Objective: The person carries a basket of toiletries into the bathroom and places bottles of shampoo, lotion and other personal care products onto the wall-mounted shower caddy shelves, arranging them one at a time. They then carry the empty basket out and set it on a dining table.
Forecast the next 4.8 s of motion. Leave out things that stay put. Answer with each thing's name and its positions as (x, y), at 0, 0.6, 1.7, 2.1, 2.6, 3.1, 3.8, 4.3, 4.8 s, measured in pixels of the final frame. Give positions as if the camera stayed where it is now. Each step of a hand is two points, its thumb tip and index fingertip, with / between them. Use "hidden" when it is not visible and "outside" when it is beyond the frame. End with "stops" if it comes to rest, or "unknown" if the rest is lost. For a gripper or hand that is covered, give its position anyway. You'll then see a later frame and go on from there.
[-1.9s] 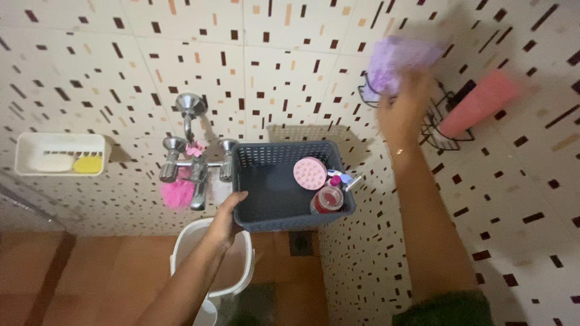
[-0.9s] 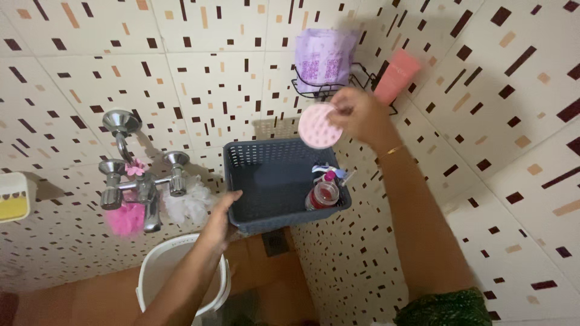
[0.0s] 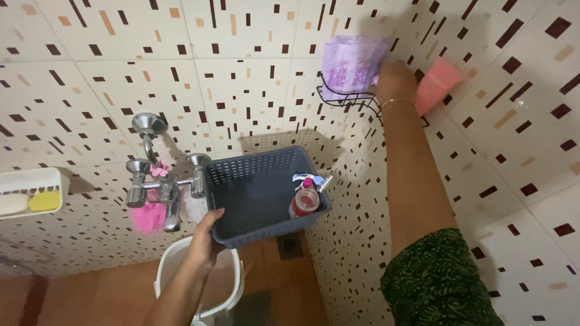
grey plastic basket: (265, 196) (289, 180) (335, 167) (331, 162) (321, 163) (311, 156) (313, 160) (318, 169) (310, 175)
clear bottle with red contents: (304, 203) (335, 195) (407, 196) (465, 119) (439, 126) (428, 120) stops
blue razor and toothbrush: (314, 180) (346, 169) (373, 152) (384, 145) (341, 166) (316, 161) (302, 180) (413, 83) (385, 88)
small white tube with pink cap: (307, 184) (338, 173) (361, 160) (370, 155) (316, 164) (299, 154) (286, 165) (287, 174) (281, 180)
left hand: (219, 210)/(228, 208) (243, 191)/(254, 188) (291, 167)/(299, 170) (287, 163)/(295, 167) (277, 167)/(286, 168) (263, 165)/(275, 163) (267, 167)/(281, 168) (269, 173)/(281, 174) (262, 180)/(274, 180)
right hand: (367, 84)/(377, 71) (371, 127)/(371, 119) (379, 181)/(392, 162) (418, 113)/(437, 95) (404, 95)/(417, 86) (349, 134)/(356, 130) (324, 181)/(316, 174) (403, 87)/(408, 79) (380, 86)/(389, 78)

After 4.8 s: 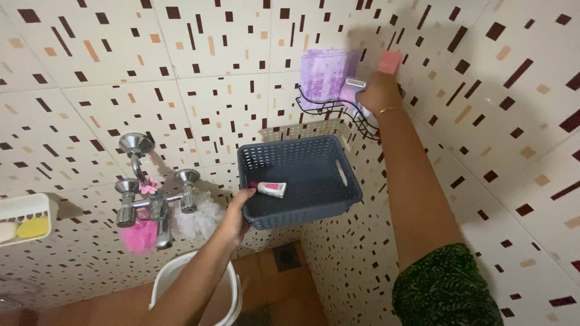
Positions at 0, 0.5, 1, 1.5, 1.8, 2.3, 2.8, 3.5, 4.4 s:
grey plastic basket: (297, 181) (301, 181) (304, 182) (307, 185) (303, 180) (314, 184) (305, 186) (297, 185) (293, 234)
blue razor and toothbrush: (360, 94) (355, 92) (352, 108) (346, 118) stops
small white tube with pink cap: (270, 188) (273, 190) (277, 189) (279, 191) (276, 188) (286, 178) (371, 92) (367, 102) (364, 112)
left hand: (251, 190)/(263, 189) (254, 191)/(265, 191) (257, 190)/(272, 189) (260, 192)/(269, 192) (258, 190)/(270, 189) (269, 193)/(281, 193) (259, 196)/(267, 195) (250, 197)/(259, 198) (239, 233)/(252, 236)
right hand: (355, 93)/(363, 85) (351, 92)/(352, 79) (355, 101)/(353, 90) (361, 105)/(362, 100) (327, 133)/(328, 129) (291, 188)/(285, 172) (371, 91)/(381, 77) (367, 94)/(375, 73) (345, 252)/(343, 237)

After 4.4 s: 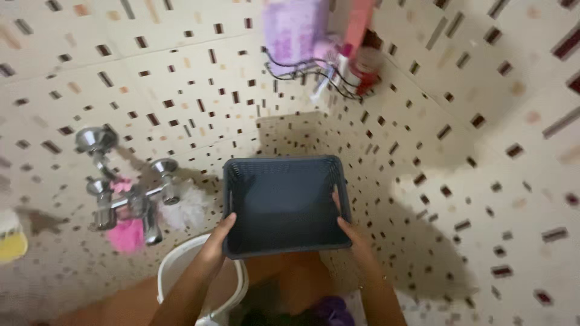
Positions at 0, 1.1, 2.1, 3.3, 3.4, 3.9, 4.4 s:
grey plastic basket: (285, 206) outside outside outside outside outside outside
left hand: (230, 215)/(244, 215) outside outside outside outside outside outside
right hand: (340, 215)/(337, 201) outside outside outside outside outside unknown

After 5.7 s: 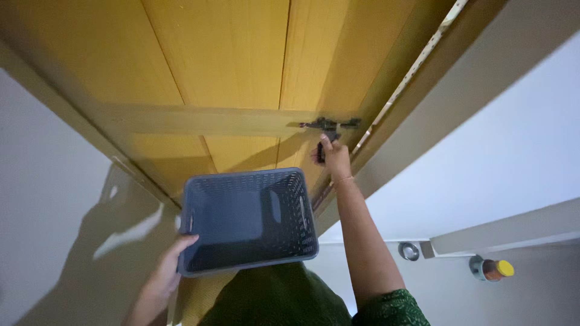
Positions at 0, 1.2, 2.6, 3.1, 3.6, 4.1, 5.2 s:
grey plastic basket: (246, 220) (192, 270) outside outside outside outside outside
yellow wooden door: (249, 100) (255, 98) outside hidden hidden hidden hidden
left hand: (191, 237)/(202, 235) outside/(148, 313) outside outside outside outside outside
right hand: (323, 135)/(319, 147) (320, 135)/(315, 156) outside outside outside outside outside

